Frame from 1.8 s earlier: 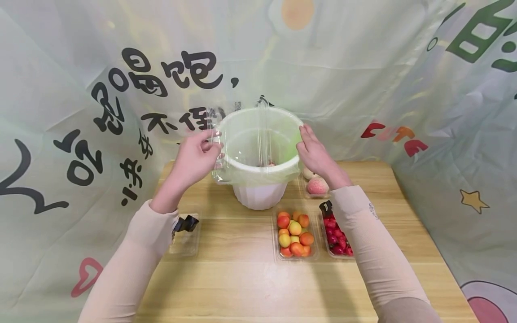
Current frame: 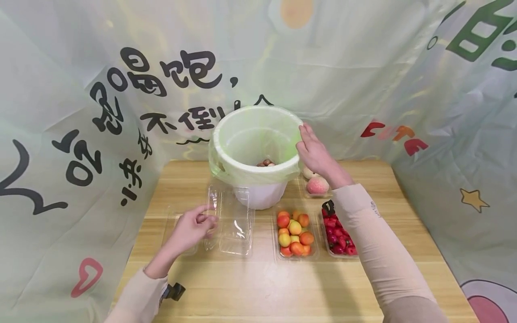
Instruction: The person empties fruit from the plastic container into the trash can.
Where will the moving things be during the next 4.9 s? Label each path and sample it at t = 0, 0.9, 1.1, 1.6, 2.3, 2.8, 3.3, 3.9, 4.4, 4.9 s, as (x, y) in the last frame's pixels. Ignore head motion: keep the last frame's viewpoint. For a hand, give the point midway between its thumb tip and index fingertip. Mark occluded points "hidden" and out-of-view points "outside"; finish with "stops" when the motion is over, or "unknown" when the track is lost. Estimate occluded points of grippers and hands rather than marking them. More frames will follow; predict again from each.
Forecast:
clear plastic container: (230, 221) (231, 234) (231, 237) (232, 243) stops
left hand: (218, 214) (220, 236) (221, 239) (222, 243) (219, 243) (212, 231) (238, 224) (270, 223) (279, 226) (281, 226)

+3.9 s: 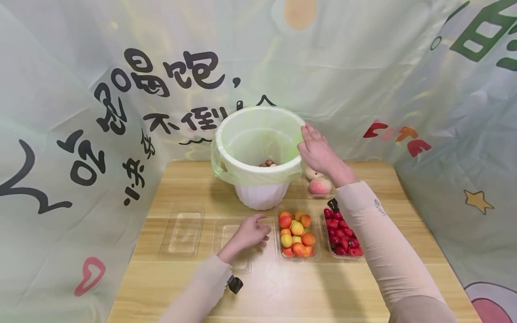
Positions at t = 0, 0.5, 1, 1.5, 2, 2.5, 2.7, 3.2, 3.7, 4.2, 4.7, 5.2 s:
clear plastic apricot container: (296, 236) (296, 236) (298, 236) (297, 237) (295, 236) (288, 232) (286, 229) (283, 228) (283, 223) (280, 212) (273, 191) (269, 168)
orange and yellow apricots: (296, 234) (296, 234) (297, 234) (297, 235) (295, 235) (288, 231) (286, 229) (283, 228) (282, 223) (279, 213) (273, 192) (268, 170)
left hand: (272, 223) (281, 227) (283, 226) (286, 232) (286, 230) (276, 225) (273, 222) (267, 217) (263, 211) (262, 201) (255, 181) (249, 163)

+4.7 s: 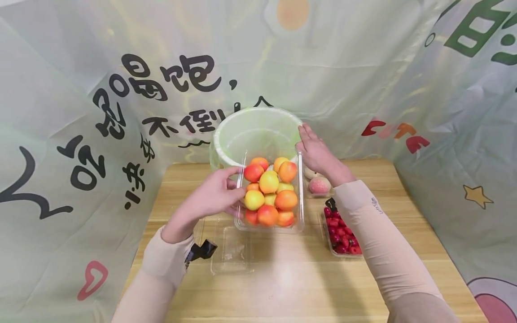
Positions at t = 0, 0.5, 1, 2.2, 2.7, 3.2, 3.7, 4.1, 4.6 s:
clear plastic apricot container: (270, 191) (266, 168) (256, 147) (248, 111) stops
orange and yellow apricots: (270, 192) (265, 170) (255, 148) (249, 116) (248, 119) (249, 115) (250, 120) (252, 132) (262, 161)
left hand: (252, 181) (247, 163) (240, 144) (235, 116) (232, 115) (234, 112) stops

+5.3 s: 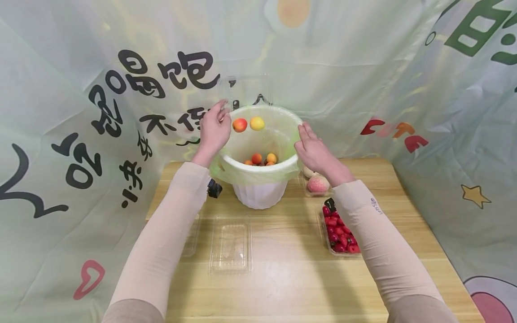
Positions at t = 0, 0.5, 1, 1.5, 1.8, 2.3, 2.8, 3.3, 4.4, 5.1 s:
clear plastic apricot container: (249, 106) (249, 106) (248, 105) (247, 103) (246, 102) (245, 102) (246, 104) (247, 111) (254, 131) (262, 164)
left hand: (231, 106) (231, 105) (231, 103) (230, 103) (229, 103) (230, 104) (231, 107) (232, 115) (237, 136) (243, 159)

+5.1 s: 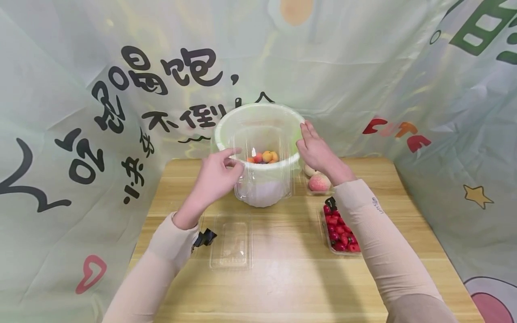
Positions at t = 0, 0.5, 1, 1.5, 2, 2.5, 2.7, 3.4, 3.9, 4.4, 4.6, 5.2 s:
clear plastic apricot container: (264, 162) (270, 182) (276, 200) (277, 218) (275, 227) (275, 231) (277, 233) (279, 237) (281, 242) stops
left hand: (245, 157) (254, 178) (260, 194) (262, 211) (263, 222) (264, 233) (265, 237) (266, 241) (269, 246) (266, 234) (267, 234) (257, 220)

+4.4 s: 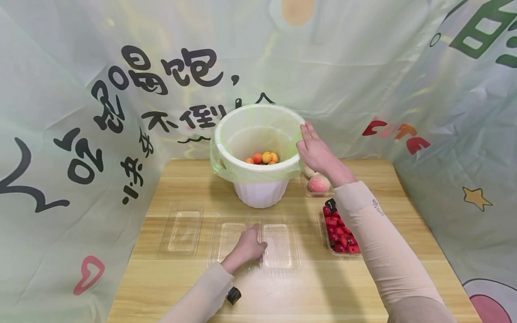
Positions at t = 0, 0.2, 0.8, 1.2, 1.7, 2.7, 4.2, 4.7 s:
left hand: (266, 235) (267, 235) (257, 221) (215, 168) (220, 122) (235, 122) unknown

